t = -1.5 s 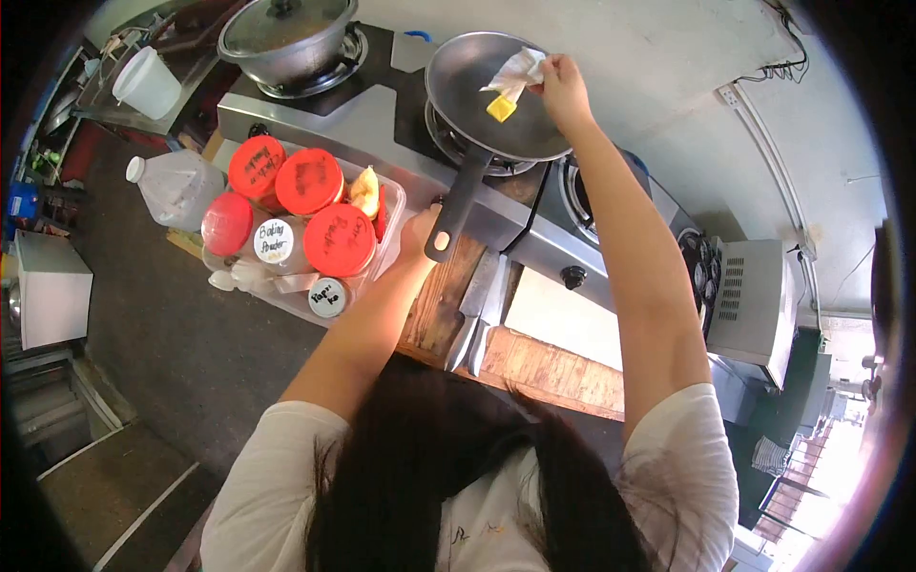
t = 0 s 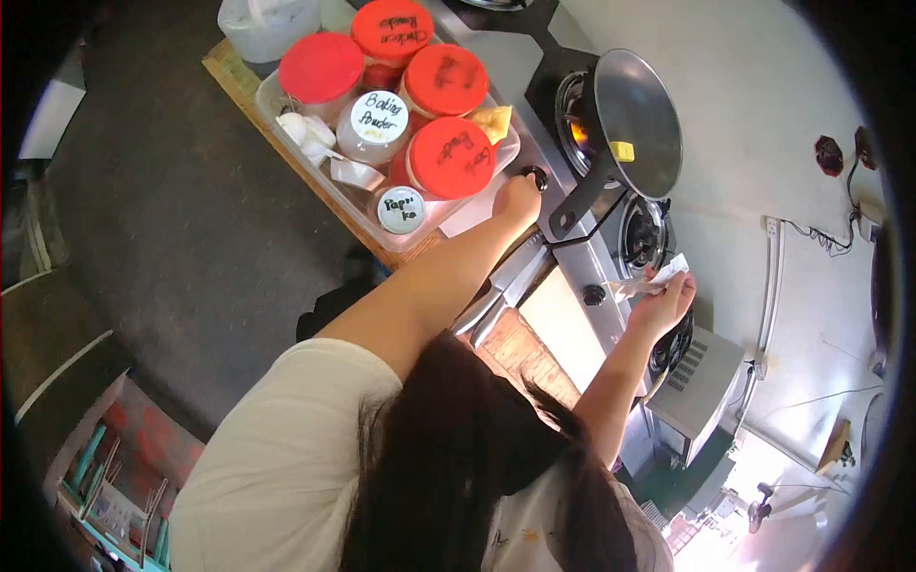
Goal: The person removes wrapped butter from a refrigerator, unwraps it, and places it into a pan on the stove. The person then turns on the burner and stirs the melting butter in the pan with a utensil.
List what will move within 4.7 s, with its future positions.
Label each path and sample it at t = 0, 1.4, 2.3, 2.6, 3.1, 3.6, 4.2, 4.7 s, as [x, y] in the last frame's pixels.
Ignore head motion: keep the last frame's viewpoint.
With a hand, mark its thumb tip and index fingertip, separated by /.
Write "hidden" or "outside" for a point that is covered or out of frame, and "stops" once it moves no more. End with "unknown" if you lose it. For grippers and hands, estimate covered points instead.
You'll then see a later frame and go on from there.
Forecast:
white paper butter wrapper: [651, 279] [661, 230] [586, 331] [583, 405] [582, 466] [570, 476] [582, 503] [577, 490]
left hand: [533, 173]/[527, 192] [534, 189]/[524, 194] [539, 347]/[563, 305] [570, 403]/[576, 400] [571, 470]/[578, 469] [570, 476]/[579, 477] [583, 506]/[587, 509] [581, 491]/[581, 492]
right hand: [681, 275]/[678, 271] [678, 205]/[679, 198] [611, 353]/[615, 356] [580, 421]/[583, 418] [579, 472]/[583, 464] [565, 477]/[565, 468] [583, 500]/[584, 496] [572, 493]/[570, 489]

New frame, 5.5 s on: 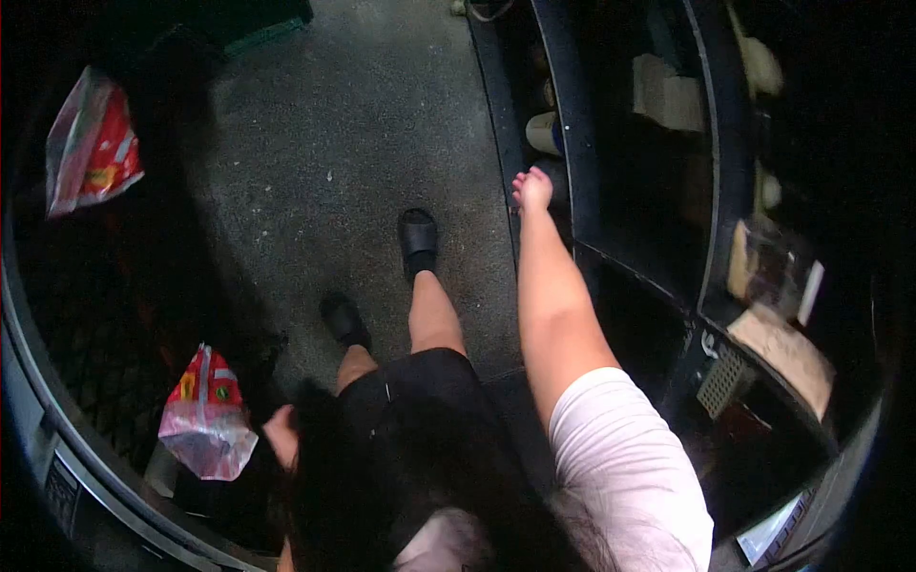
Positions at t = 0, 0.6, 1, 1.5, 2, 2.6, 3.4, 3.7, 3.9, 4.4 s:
plastic pitcher with blue lid: [544, 133] [544, 133] [537, 133] [385, 252] [287, 539] outside outside outside outside outside
left hand: [304, 423]/[294, 408] [478, 354]/[488, 328] [489, 343]/[496, 323] [399, 371]/[395, 358] [258, 571]/[242, 551] outside outside outside outside outside
right hand: [526, 173]/[529, 166] [563, 132]/[557, 132] [553, 140]/[547, 143] [413, 266]/[428, 246] outside/[268, 555] outside outside outside outside outside

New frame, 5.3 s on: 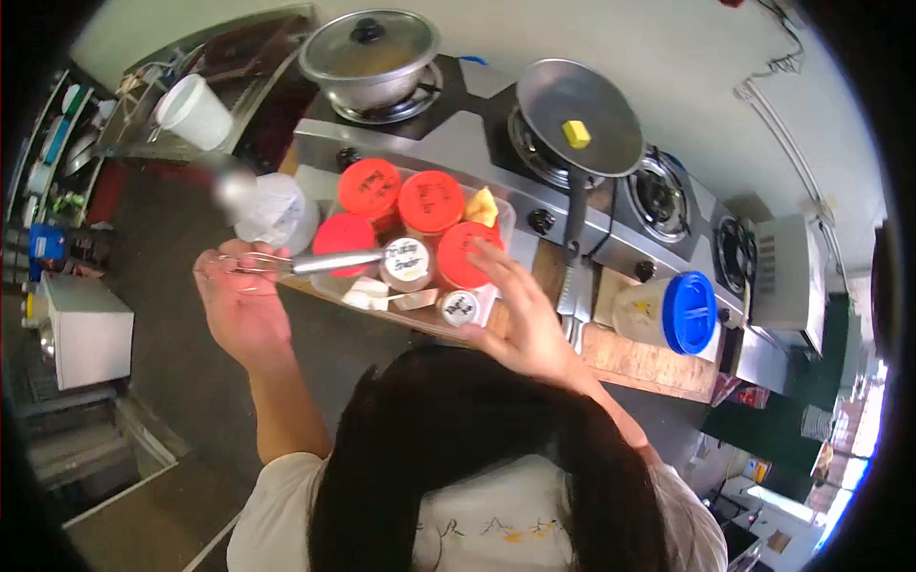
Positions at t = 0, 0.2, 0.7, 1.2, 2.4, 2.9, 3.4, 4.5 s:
metal wire whisk: [301, 265] [463, 304] [565, 345] [612, 301] [644, 299] [655, 186] [606, 144] [601, 146]
left hand: [224, 271]/[232, 259] [398, 270]/[411, 258] [536, 288]/[562, 308] [521, 229]/[538, 229] [546, 224]/[543, 225] [560, 220]/[572, 234] [577, 229]/[583, 240] [574, 229]/[581, 239]
right hand: [476, 323]/[480, 264] [511, 338]/[502, 302] [588, 359]/[583, 343] [645, 322]/[638, 312] [670, 314]/[658, 311] [675, 223]/[674, 203] [620, 150]/[619, 141] [621, 153]/[617, 140]

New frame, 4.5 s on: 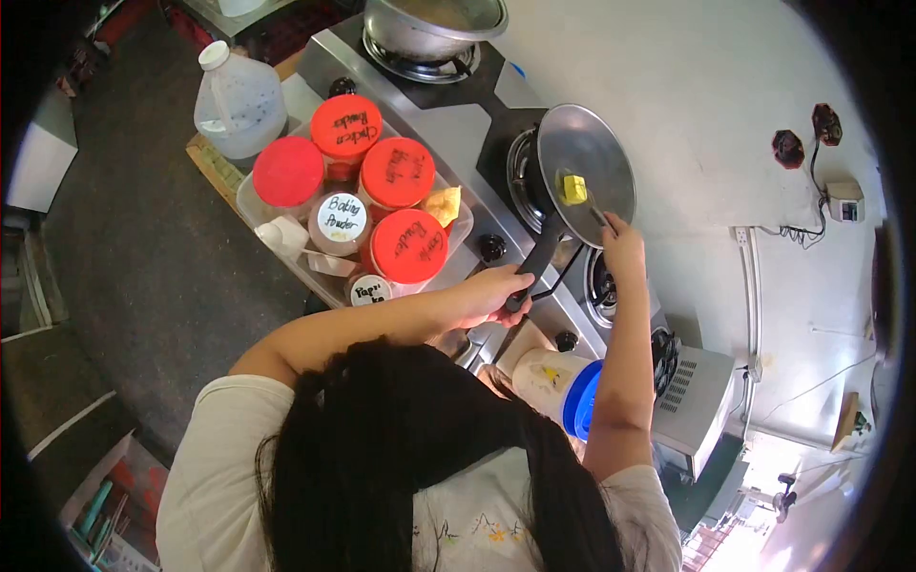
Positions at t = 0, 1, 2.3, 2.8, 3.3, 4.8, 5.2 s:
gray frying pan with black handle: [585, 176] [584, 177] [582, 173] [584, 176] [583, 175] [586, 178] [609, 187]
yellow butter cube: [574, 189] [584, 211] [589, 164] [588, 194] [590, 190] [570, 191] [573, 184]
metal wire whisk: [594, 210] [612, 226] [606, 180] [612, 203] [617, 199] [611, 196] [614, 273]
left hand: [531, 274]/[532, 287] [526, 288]/[530, 296] [528, 284]/[529, 298] [528, 285]/[530, 296] [527, 285]/[527, 296] [502, 241]/[496, 254] [493, 225]/[490, 237]
right hand: [610, 226]/[611, 213] [628, 237]/[623, 225] [612, 185]/[612, 176] [623, 209]/[620, 201] [625, 206]/[622, 199] [629, 203]/[623, 200] [616, 310]/[610, 294]

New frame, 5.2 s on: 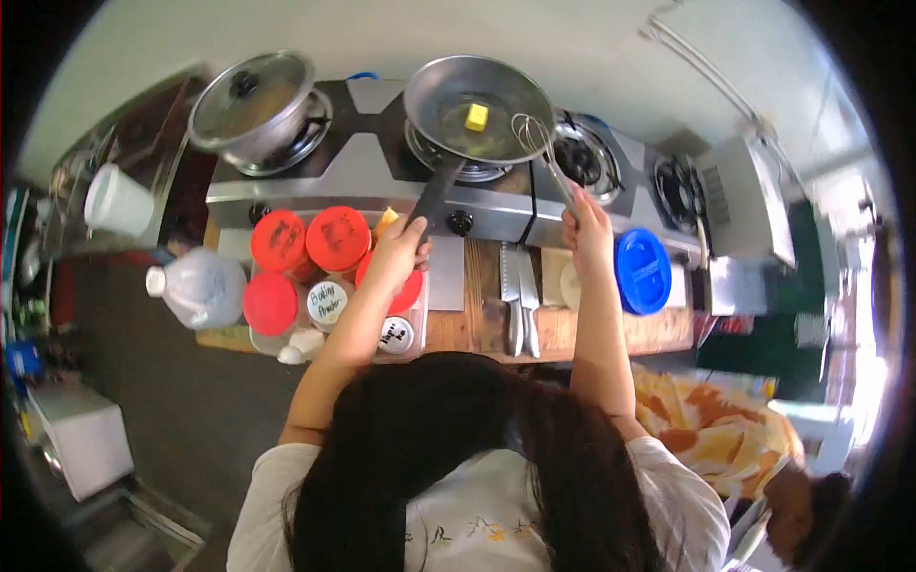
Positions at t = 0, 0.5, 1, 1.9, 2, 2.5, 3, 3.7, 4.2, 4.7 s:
metal wire whisk: [551, 166] [592, 311] [615, 295] [661, 215] [658, 215] [652, 215] stops
left hand: [423, 218]/[431, 227] [413, 210]/[425, 221] [429, 212]/[443, 222] [435, 219]/[447, 225] [434, 217]/[445, 223] [432, 217]/[439, 221] [433, 216]/[445, 221] [409, 218]/[445, 223] [470, 239]/[461, 243] [466, 222]/[451, 231]
right hand: [577, 193]/[564, 184] [600, 347]/[593, 329] [622, 331]/[616, 311] [669, 243]/[658, 230] [667, 243]/[656, 230] [662, 243]/[653, 229] stops

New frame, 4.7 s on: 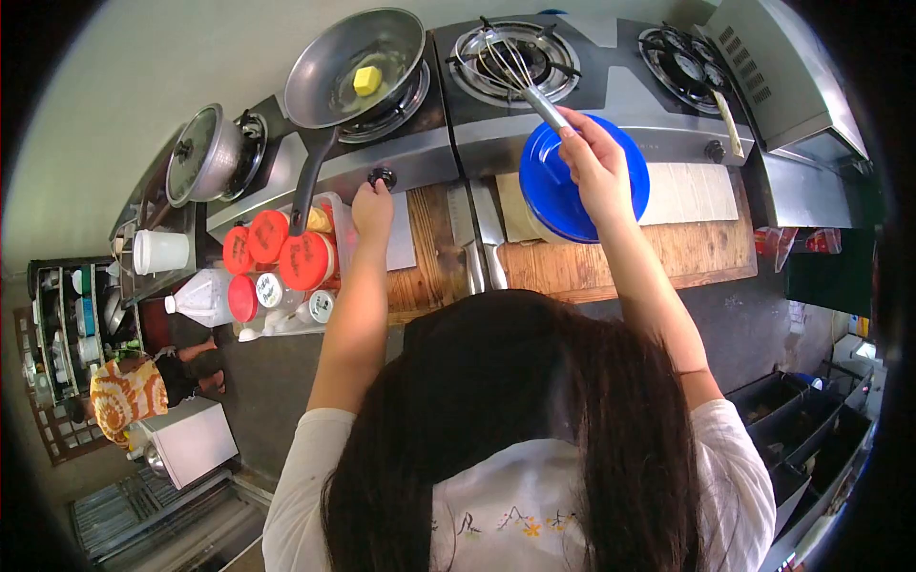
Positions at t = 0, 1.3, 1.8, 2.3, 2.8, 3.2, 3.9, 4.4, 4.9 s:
yellow butter cube: [366, 80] [366, 80] [366, 80] [364, 82] [356, 86] [359, 84] [361, 84] [344, 86] [361, 87]
metal wire whisk: [530, 93] [514, 101] [374, 59] [354, 69] [327, 79] [333, 81] [342, 77] [329, 72] [335, 71]
left hand: [380, 179]/[375, 192] [387, 211]/[392, 221] [299, 278]/[294, 269] [305, 302]/[301, 295] [304, 196]/[294, 185] [309, 190]/[299, 171] stops
right hand: [563, 131]/[552, 113] [562, 130]/[547, 115] [404, 52]/[403, 39] [355, 54]/[358, 50] [329, 72]/[332, 69] [331, 71]/[333, 69] [339, 63]/[344, 61] [328, 61]/[335, 53] [335, 66]/[339, 59]

